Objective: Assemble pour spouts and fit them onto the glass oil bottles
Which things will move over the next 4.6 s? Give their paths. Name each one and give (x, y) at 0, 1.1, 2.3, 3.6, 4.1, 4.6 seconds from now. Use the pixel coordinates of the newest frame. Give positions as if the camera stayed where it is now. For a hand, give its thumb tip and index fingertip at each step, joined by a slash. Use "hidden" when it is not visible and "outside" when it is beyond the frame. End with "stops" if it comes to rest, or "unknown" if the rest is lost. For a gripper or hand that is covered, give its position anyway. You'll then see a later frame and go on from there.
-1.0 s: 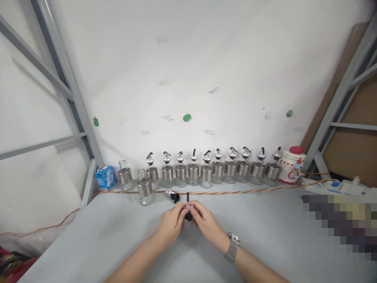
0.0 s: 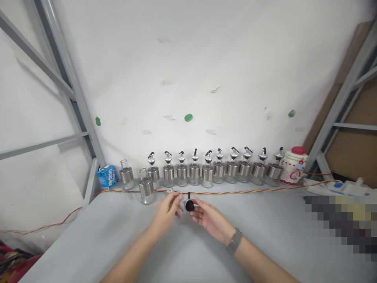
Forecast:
chrome pour spout with black stopper: (189, 205) (194, 203) (189, 181) (200, 198) (201, 201) (203, 203)
glass oil bottle with steel sleeve: (146, 188) (149, 192) (178, 210) (155, 194) stops
left hand: (182, 200)/(185, 202) (156, 188)/(150, 180) (185, 215)/(181, 195) (181, 205)/(181, 199) (178, 208)/(181, 206) (179, 209)/(178, 198)
right hand: (197, 199)/(191, 202) (192, 203)/(186, 201) (193, 172)/(186, 172) (202, 186)/(195, 189) (201, 187)/(197, 193) (199, 188)/(197, 194)

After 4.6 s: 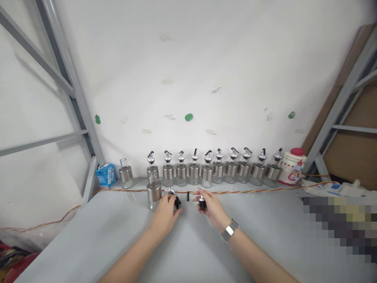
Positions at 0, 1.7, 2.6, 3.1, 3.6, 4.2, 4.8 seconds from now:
chrome pour spout with black stopper: (202, 202) (194, 205) (192, 207) (192, 208) (190, 208) (189, 210) (188, 211)
right hand: (198, 188)/(196, 194) (188, 210)/(188, 205) (186, 214)/(187, 208) (186, 215)/(186, 209) (182, 214)/(182, 209) (181, 215)/(182, 212) (180, 215)/(181, 213)

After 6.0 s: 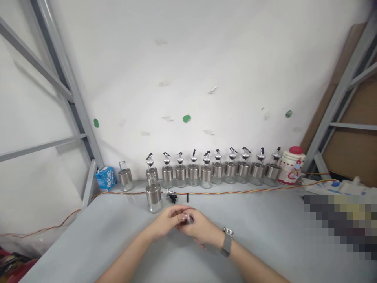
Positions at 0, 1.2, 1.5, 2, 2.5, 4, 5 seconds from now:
chrome pour spout with black stopper: (188, 219) (187, 216) (187, 215) (196, 205) (197, 207) (187, 209) (186, 227)
black spout lever cap: hidden (177, 207) (178, 208) (180, 210) (175, 223) (184, 216) hidden
left hand: (188, 215)/(193, 209) (187, 207)/(191, 218) (185, 205)/(191, 212) (177, 213)/(185, 207) (177, 211)/(180, 211) (186, 212)/(183, 214) (190, 222)/(190, 225)
right hand: (179, 227)/(177, 225) (181, 231)/(177, 222) (179, 227)/(177, 220) (195, 191)/(193, 198) (193, 194)/(192, 199) (187, 201)/(185, 205) (187, 220)/(190, 217)

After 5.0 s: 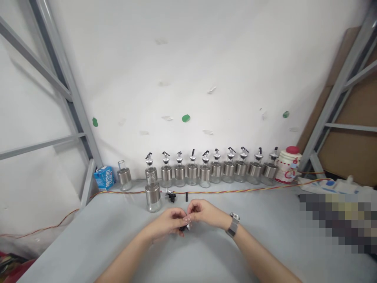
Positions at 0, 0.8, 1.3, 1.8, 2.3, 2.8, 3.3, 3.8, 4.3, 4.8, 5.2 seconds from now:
chrome pour spout with black stopper: (185, 226) (184, 217) (181, 210) (181, 208) (182, 208) stops
left hand: (189, 221)/(189, 223) (185, 206)/(190, 212) (188, 213)/(184, 208) (188, 212)/(187, 211) (186, 213)/(190, 208) (187, 213)/(189, 210) (185, 212)/(188, 209) (183, 205)/(184, 213) stops
right hand: (186, 218)/(189, 216) (187, 200)/(191, 206) (191, 197)/(195, 202) (193, 202)/(195, 207) (193, 201)/(196, 207) (192, 202)/(196, 207) (191, 199)/(194, 206) (189, 198)/(192, 199) (188, 200)/(184, 198) (186, 201)/(180, 205) (186, 200)/(186, 205)

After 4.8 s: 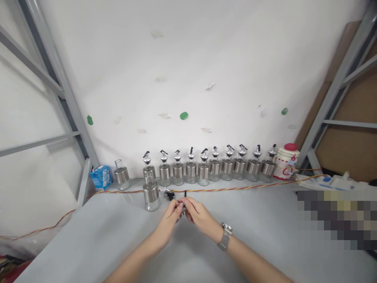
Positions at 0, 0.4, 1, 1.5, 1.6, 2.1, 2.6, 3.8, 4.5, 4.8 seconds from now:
left hand: (183, 204)/(184, 211) (181, 203)/(181, 211) (182, 204)/(182, 213) (181, 201)/(181, 210) (182, 203)/(182, 211) (187, 212)/(185, 212) stops
right hand: (185, 200)/(178, 204) (185, 199)/(185, 203) (185, 200)/(188, 214) (187, 202)/(189, 213) (187, 202)/(189, 213) (190, 204)/(190, 213) (192, 201)/(194, 212) (189, 205)/(193, 215) stops

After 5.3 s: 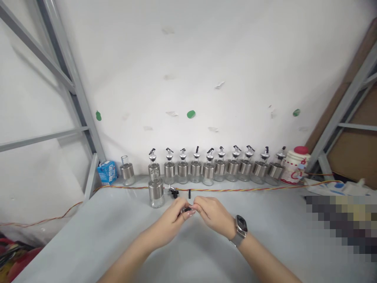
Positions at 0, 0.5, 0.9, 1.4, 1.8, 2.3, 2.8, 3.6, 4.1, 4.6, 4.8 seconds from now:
chrome pour spout with black stopper: (185, 211) (183, 208) (187, 214) (185, 214) (183, 213) (177, 211) (172, 208) (155, 166) (167, 180) (189, 191) (188, 190)
glass oil bottle with steel sleeve: (156, 190) (156, 190) (156, 190) (156, 190) (156, 190) (156, 190) (156, 190) (156, 190) (168, 205) (188, 219) (187, 216)
black spout lever cap: (188, 209) (187, 207) (191, 206) (189, 207) (188, 206) (182, 206) (169, 186) (152, 160) (165, 172) (188, 184) (188, 182)
left hand: (191, 209)/(191, 215) (189, 207)/(190, 213) (187, 202)/(190, 211) (186, 202)/(187, 213) (184, 197)/(188, 208) (183, 194)/(180, 210) (182, 194)/(177, 202) (155, 163)/(157, 163) (169, 175)/(173, 174) (195, 190)/(197, 192) (192, 188)/(197, 193)
right hand: (193, 205)/(197, 213) (193, 202)/(198, 213) (194, 201)/(198, 211) (192, 203)/(194, 213) (192, 201)/(193, 214) (195, 192)/(196, 215) (194, 191)/(196, 214) (195, 191)/(194, 213) (197, 190)/(191, 204) (204, 187)/(194, 187) (204, 188)/(195, 182)

